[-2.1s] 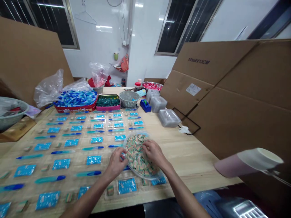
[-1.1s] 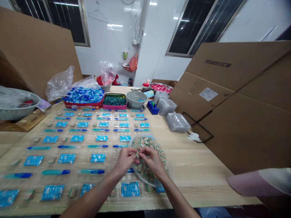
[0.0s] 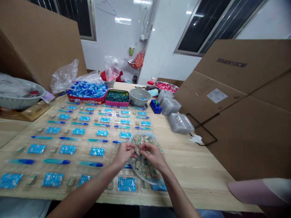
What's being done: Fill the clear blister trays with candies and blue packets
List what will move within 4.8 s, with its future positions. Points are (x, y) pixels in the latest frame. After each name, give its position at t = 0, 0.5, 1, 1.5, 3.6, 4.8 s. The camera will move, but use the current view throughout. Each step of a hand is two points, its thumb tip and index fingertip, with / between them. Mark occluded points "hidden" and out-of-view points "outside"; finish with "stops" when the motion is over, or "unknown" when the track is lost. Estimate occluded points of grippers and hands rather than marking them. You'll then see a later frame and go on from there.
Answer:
small tan and green candy: (137, 150) (138, 150) (137, 150) (136, 151) (101, 148) hidden
left hand: (137, 150)/(137, 148) (140, 149)/(137, 149) (139, 152)/(136, 150) (138, 151)/(136, 150) (107, 150)/(108, 145) (79, 159)/(83, 153)
right hand: (139, 151)/(140, 152) (142, 152)/(141, 153) (139, 148)/(138, 149) (140, 142)/(137, 144) unknown

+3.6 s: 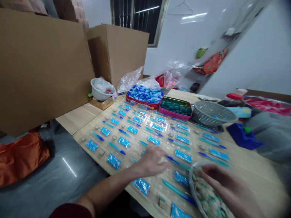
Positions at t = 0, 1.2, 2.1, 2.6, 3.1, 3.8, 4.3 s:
small tan and green candy: (163, 159) hidden (135, 150) stops
small tan and green candy: hidden hidden hidden (217, 183) (214, 183) (204, 175) (222, 184)
left hand: (170, 165)/(170, 160) (132, 156)/(135, 151) (192, 184)/(200, 181) (219, 188)/(214, 183) (225, 187)/(215, 182) (212, 178)/(206, 172) (219, 188)/(223, 189)

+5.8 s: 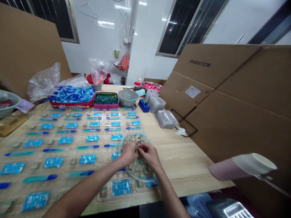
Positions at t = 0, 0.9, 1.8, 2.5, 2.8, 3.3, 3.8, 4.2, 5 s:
small tan and green candy: (137, 148) (137, 150) (139, 148) (137, 147) (137, 147) (138, 147) (137, 147) (133, 144) (112, 140)
left hand: (135, 151)/(139, 147) (135, 151)/(139, 147) (134, 152)/(138, 148) (135, 152)/(138, 149) (135, 151)/(139, 149) (134, 152)/(138, 149) (134, 152)/(139, 148) (134, 149)/(138, 141) (98, 140)/(96, 136)
right hand: (140, 148)/(138, 150) (142, 152)/(137, 150) (142, 150)/(139, 149) (140, 150)/(136, 148) (138, 148)/(136, 148) (140, 148)/(137, 147) (140, 150)/(136, 147) (137, 148)/(134, 146) (109, 134)/(107, 134)

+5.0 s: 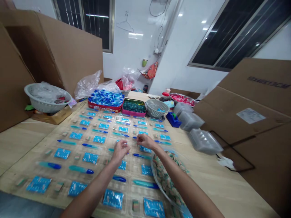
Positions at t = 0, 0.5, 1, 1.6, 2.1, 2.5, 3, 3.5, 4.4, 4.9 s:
small tan and green candy: (145, 152) (133, 146) stops
small tan and green candy: hidden hidden hidden hidden hidden hidden (166, 162) (161, 161) (174, 165) (173, 165)
left hand: (131, 148)/(128, 143) (129, 154)/(133, 147) (133, 154)/(137, 149) (155, 164)/(158, 160) (155, 163)/(156, 160) (154, 164)/(156, 160) (163, 165)/(164, 163) (158, 161)/(161, 160) (170, 169)/(174, 169) (171, 168)/(173, 169)
right hand: (139, 144)/(137, 143) (136, 147)/(135, 148) (150, 141)/(147, 142) (158, 162)/(156, 160) (155, 165)/(155, 164) (159, 162)/(156, 163) (168, 166)/(164, 163) (166, 170)/(162, 170) (178, 166)/(174, 166) (178, 171)/(172, 165)

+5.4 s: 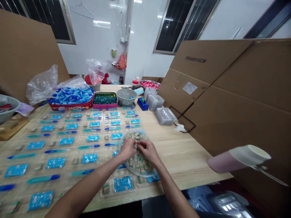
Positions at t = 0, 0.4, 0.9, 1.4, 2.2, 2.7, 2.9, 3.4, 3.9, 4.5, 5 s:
small tan and green candy: (136, 144) (136, 144) (137, 145) (115, 143) (103, 156) hidden hidden hidden hidden (106, 157) (106, 157)
left hand: (134, 148)/(136, 147) (134, 148)/(136, 148) (135, 147)/(137, 147) (115, 146)/(115, 143) (97, 158)/(103, 155) (99, 160)/(106, 159) (100, 160)/(107, 160) (117, 151)/(120, 151) (122, 149)/(126, 147) (133, 147)/(136, 145) (134, 147)/(136, 146)
right hand: (139, 146)/(136, 145) (138, 144)/(134, 145) (138, 146)/(136, 144) (116, 144)/(116, 144) (109, 155)/(107, 158) (112, 147)/(110, 149) (126, 142)/(123, 143) (131, 156)/(125, 152) (130, 153)/(126, 152) (136, 149)/(134, 149) (139, 147)/(137, 147)

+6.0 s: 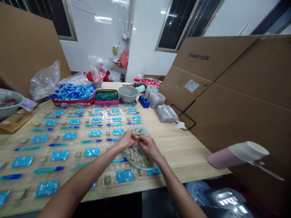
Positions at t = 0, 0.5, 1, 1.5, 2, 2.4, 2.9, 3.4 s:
small tan and green candy: (137, 139) (130, 135) (128, 134) (131, 136) (138, 143) (139, 142) (139, 141) (138, 144)
left hand: (133, 143)/(137, 141) (126, 139)/(130, 137) (126, 138)/(129, 135) (128, 139)/(132, 137) (137, 146)/(139, 143) (139, 145)/(139, 144) (137, 144)/(140, 143) (136, 148)/(139, 145)
right hand: (140, 142)/(137, 143) (135, 146)/(135, 147) (132, 145)/(131, 143) (136, 143)/(135, 143) (141, 145)/(141, 145) (142, 143)/(141, 145) (141, 143)/(140, 144) (142, 146)/(140, 147)

